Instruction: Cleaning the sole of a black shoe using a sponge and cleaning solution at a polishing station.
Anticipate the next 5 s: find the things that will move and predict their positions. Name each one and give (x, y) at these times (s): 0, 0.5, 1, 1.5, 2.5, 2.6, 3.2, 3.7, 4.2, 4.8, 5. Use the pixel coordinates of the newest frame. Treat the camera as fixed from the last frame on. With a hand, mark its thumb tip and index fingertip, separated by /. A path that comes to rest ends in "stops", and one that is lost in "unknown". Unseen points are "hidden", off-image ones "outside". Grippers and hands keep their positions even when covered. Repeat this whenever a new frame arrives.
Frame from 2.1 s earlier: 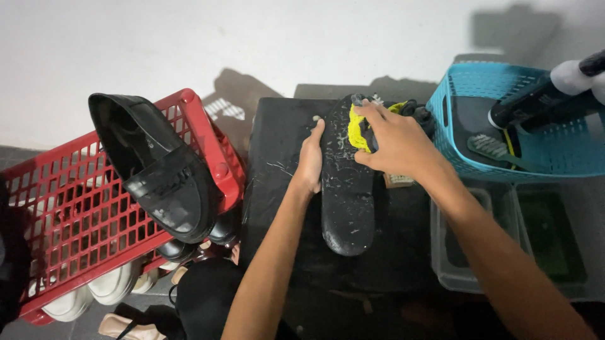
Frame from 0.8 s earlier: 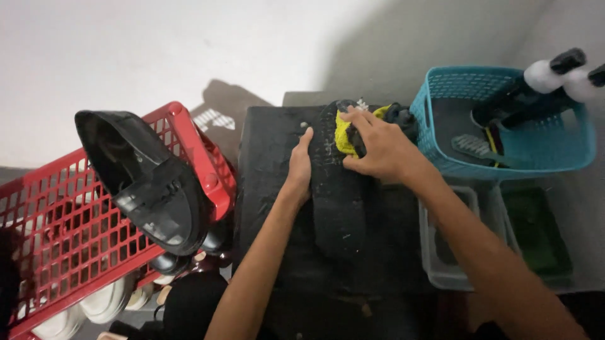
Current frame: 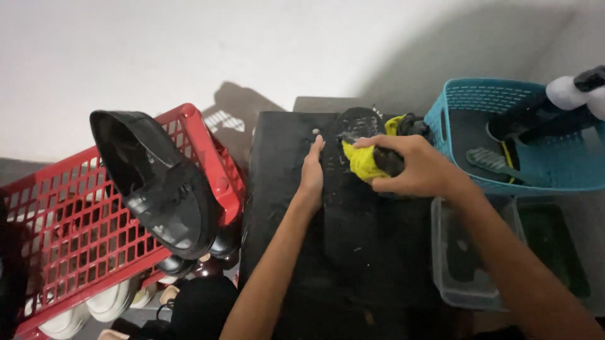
left hand: (321, 134)/(330, 140) (324, 133)/(336, 140) (322, 136)/(332, 143) (327, 132)/(337, 139) (321, 137)/(321, 143) (321, 137)/(322, 142) (324, 136)/(323, 140) (324, 134)/(324, 139) (324, 130)/(329, 133) (332, 125)/(349, 130) (332, 122)/(350, 128)
right hand: (366, 184)/(356, 139) (364, 192)/(353, 149) (368, 193)/(357, 150) (368, 191)/(355, 151) (367, 189)/(351, 150) (365, 189)/(351, 151) (361, 187)/(351, 148) (367, 191)/(351, 151) (367, 190)/(353, 143) (373, 176)/(360, 138) (373, 177)/(363, 137)

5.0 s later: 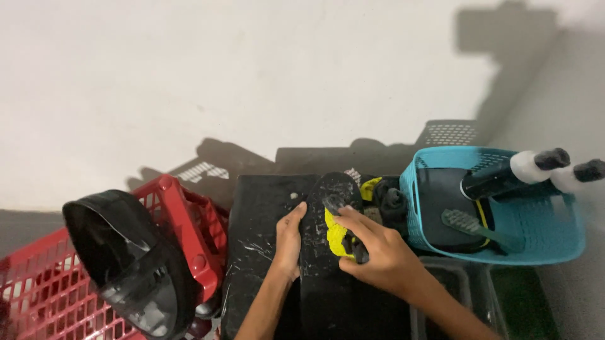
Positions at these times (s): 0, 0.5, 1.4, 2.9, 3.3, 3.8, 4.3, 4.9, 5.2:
yellow and gray cloth: (342, 232) (350, 212) (343, 221) (342, 226) (341, 228) (346, 233) (322, 262) (317, 250) (342, 261)
left hand: (304, 203)/(323, 204) (302, 200)/(316, 206) (306, 196)/(316, 190) (311, 206)/(308, 195) (310, 213)/(310, 199) (304, 215)/(305, 213) (297, 218)/(309, 217) (298, 212)/(317, 213) (293, 211)/(317, 210)
right hand: (345, 260)/(335, 218) (350, 241)/(342, 199) (340, 247)/(336, 204) (329, 249)/(338, 209) (329, 253)/(338, 213) (337, 256)/(340, 218) (316, 288)/(314, 248) (319, 275)/(311, 236) (345, 285)/(336, 241)

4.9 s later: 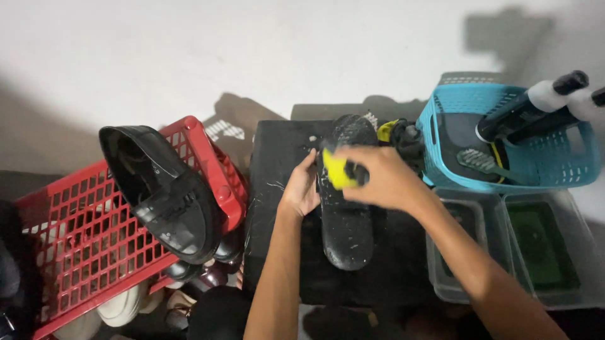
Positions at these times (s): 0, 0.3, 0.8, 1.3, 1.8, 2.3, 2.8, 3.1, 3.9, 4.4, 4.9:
yellow and gray cloth: (341, 168) (367, 173) (364, 135) (351, 147) (355, 142) (350, 142) (351, 134) (349, 141) (351, 135) (353, 140) (352, 140)
left hand: (319, 149)/(337, 152) (314, 146)/(336, 148) (312, 146)/(335, 151) (308, 142)/(339, 147) (299, 141)/(337, 144) (299, 138)/(331, 146) (301, 137)/(335, 144) (300, 141)/(337, 144) (300, 139)/(337, 144) (317, 144)/(338, 148) (321, 144)/(339, 150)
right hand: (344, 190)/(335, 156) (370, 192)/(360, 157) (350, 149)/(350, 128) (339, 166)/(342, 132) (350, 134)/(348, 120) (341, 148)/(344, 123) (343, 132)/(346, 112) (335, 144)/(339, 130) (328, 151)/(338, 114) (340, 169)/(344, 113) (339, 169)/(344, 115)

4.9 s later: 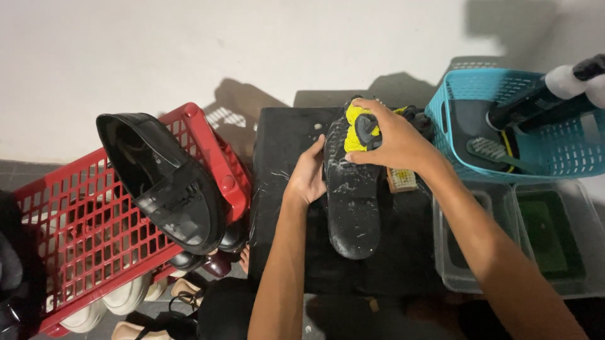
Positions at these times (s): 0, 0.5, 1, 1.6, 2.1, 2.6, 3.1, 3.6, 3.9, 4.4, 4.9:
yellow and gray cloth: (362, 127) (361, 128) (361, 129) (360, 130) (352, 179) (339, 163) (360, 117) (357, 103) (335, 151) (357, 110) (363, 116)
left hand: (328, 132)/(345, 138) (327, 131)/(346, 138) (326, 133)/(347, 137) (327, 131)/(349, 138) (326, 135)/(346, 143) (328, 139)/(342, 142) (326, 134)/(341, 133) (329, 136)/(342, 134) (327, 138)/(336, 134) (334, 127)/(334, 125) (329, 128)/(333, 125)
right hand: (347, 158)/(353, 101) (348, 158)/(353, 101) (348, 159)/(353, 103) (349, 160)/(353, 105) (356, 211)/(336, 157) (346, 195)/(323, 156) (350, 107)/(367, 92) (356, 121)/(350, 83) (349, 171)/(318, 140) (357, 126)/(346, 93) (359, 114)/(366, 88)

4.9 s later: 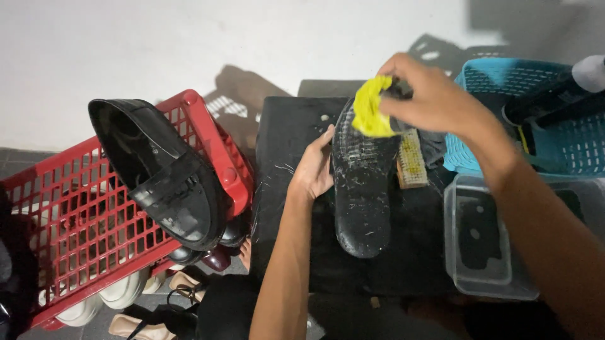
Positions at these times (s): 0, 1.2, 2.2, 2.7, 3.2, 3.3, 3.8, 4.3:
yellow and gray cloth: (377, 107) (374, 162) (384, 134) (361, 129) (378, 124) (375, 127) (340, 153) (371, 133)
left hand: (339, 119)/(342, 117) (338, 126)/(349, 126) (336, 128)/(356, 131) (334, 130)/(353, 131) (335, 127)/(357, 131) (336, 127)/(358, 131) (338, 129)/(357, 132) (332, 114)/(363, 123)
right hand: (374, 104)/(380, 76) (384, 171)/(362, 142) (377, 148)/(394, 118) (374, 127)/(359, 120) (384, 128)/(372, 92) (351, 161)/(371, 97) (343, 154)/(336, 128) (362, 160)/(378, 110)

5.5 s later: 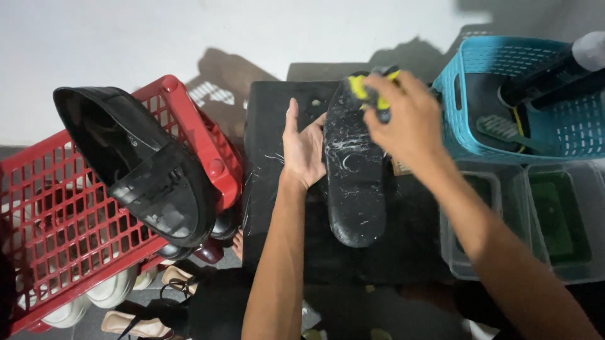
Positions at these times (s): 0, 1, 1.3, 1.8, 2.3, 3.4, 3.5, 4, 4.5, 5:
yellow and gray cloth: (372, 92) (368, 95) (358, 126) (384, 123) (333, 128) (302, 127) (333, 95) (362, 100) (352, 158) (338, 142)
left hand: (294, 101)/(345, 108) (293, 102)/(347, 105) (290, 102)/(347, 104) (290, 103)/(340, 107) (284, 104)/(332, 108) (281, 108)/(337, 103) (279, 107)/(343, 102) (283, 108)/(338, 111) (281, 113)/(336, 107) (286, 98)/(335, 95)
right hand: (369, 113)/(365, 82) (349, 135)/(356, 68) (357, 163)/(349, 122) (369, 158)/(382, 111) (314, 152)/(326, 116) (303, 151)/(304, 112) (337, 111)/(344, 103) (360, 113)/(351, 87) (353, 178)/(348, 148) (328, 163)/(326, 137)

